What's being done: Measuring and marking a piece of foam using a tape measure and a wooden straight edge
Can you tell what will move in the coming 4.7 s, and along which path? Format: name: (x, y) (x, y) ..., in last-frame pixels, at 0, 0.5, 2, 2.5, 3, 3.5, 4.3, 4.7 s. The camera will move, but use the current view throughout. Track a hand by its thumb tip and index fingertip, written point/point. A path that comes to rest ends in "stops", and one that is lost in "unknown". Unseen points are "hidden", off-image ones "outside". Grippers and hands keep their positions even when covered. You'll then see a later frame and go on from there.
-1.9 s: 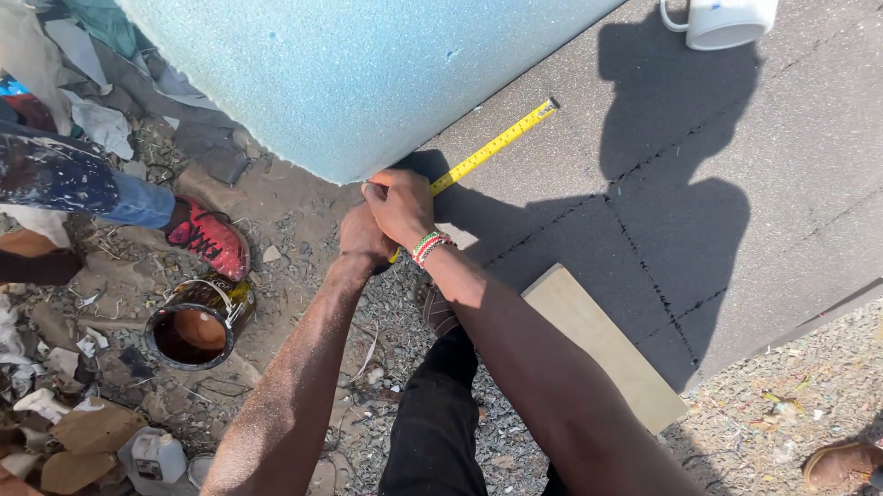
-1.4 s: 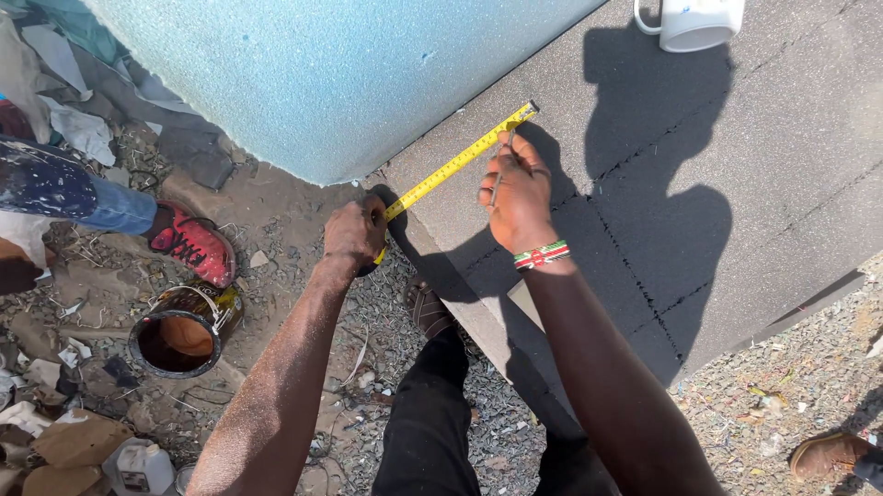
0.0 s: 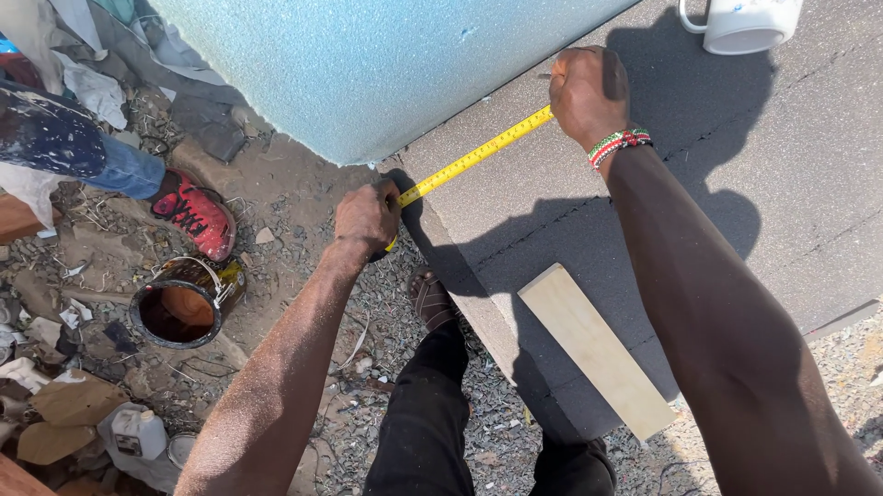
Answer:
yellow and black tape measure: (385, 244) (383, 248) (627, 426) (774, 325) (801, 300) stops
wooden straight edge: (597, 351) (597, 351) (597, 351) (597, 351) (609, 355) (615, 264) (601, 222) (592, 217)
thin metal marking blade: (546, 76) (569, 105) hidden (787, 318) (719, 388) (701, 334) (696, 312) (676, 307)
left hand: (392, 201)/(398, 207) (392, 200)/(396, 206) (619, 369)/(613, 365) (741, 299)/(720, 293) (621, 310)/(540, 314) (626, 198)/(547, 160) (584, 168)/(529, 108) (577, 166)/(526, 100)
right hand: (561, 75)/(555, 86) (580, 101)/(571, 103) (639, 355)/(626, 350) (762, 332)/(765, 321) (718, 393)/(700, 396) (698, 340)/(679, 330) (699, 318)/(678, 302) (676, 311)/(659, 297)

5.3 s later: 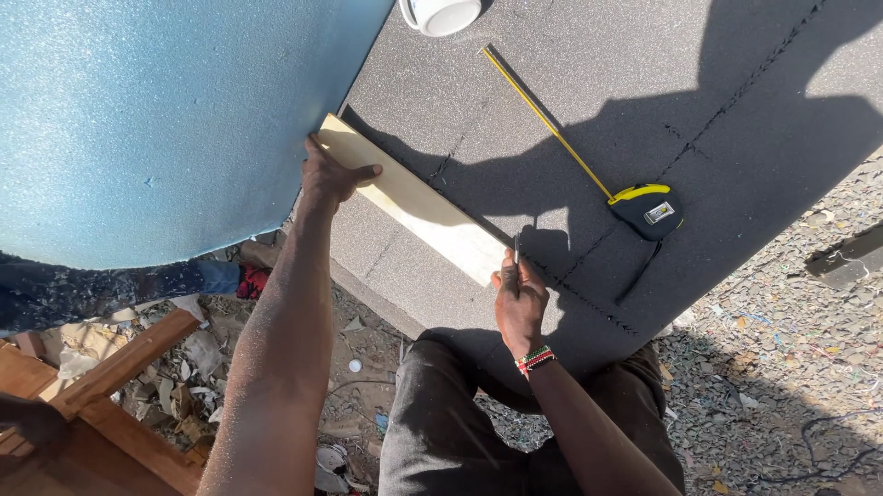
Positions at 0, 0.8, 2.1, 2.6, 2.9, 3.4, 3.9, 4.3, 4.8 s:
thin metal marking blade: (516, 254) (511, 250) (510, 247) (509, 247) (510, 245) (508, 247) (454, 181) (366, 108) (336, 106)
left hand: (380, 167)/(316, 137) (445, 215)/(360, 149) (436, 210)/(351, 155) (433, 210)/(351, 153) (429, 206)/(349, 152) (448, 214)/(355, 153) (449, 225)/(365, 162) (452, 217)/(367, 157) (431, 203)/(369, 165)
right hand: (506, 258)/(505, 248) (500, 254)/(498, 245) (499, 258)/(499, 247) (498, 260)/(497, 248) (498, 257)/(496, 246) (498, 254)/(497, 246) (455, 197)/(455, 194) (364, 133)/(371, 133) (341, 108)/(349, 110)

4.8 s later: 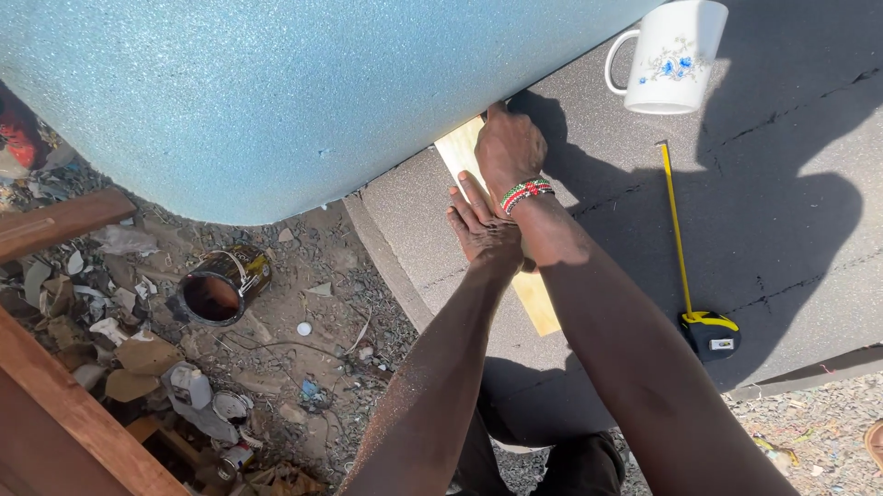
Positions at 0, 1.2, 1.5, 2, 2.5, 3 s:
thin metal marking blade: (486, 117) (531, 209) (560, 247) (487, 116) (502, 138) (579, 298)
right hand: (493, 124)/(493, 126) (534, 221)/(537, 230) (568, 248)/(568, 259) (494, 129)/(495, 132) (509, 154)/(515, 159) (590, 303)/(589, 314)

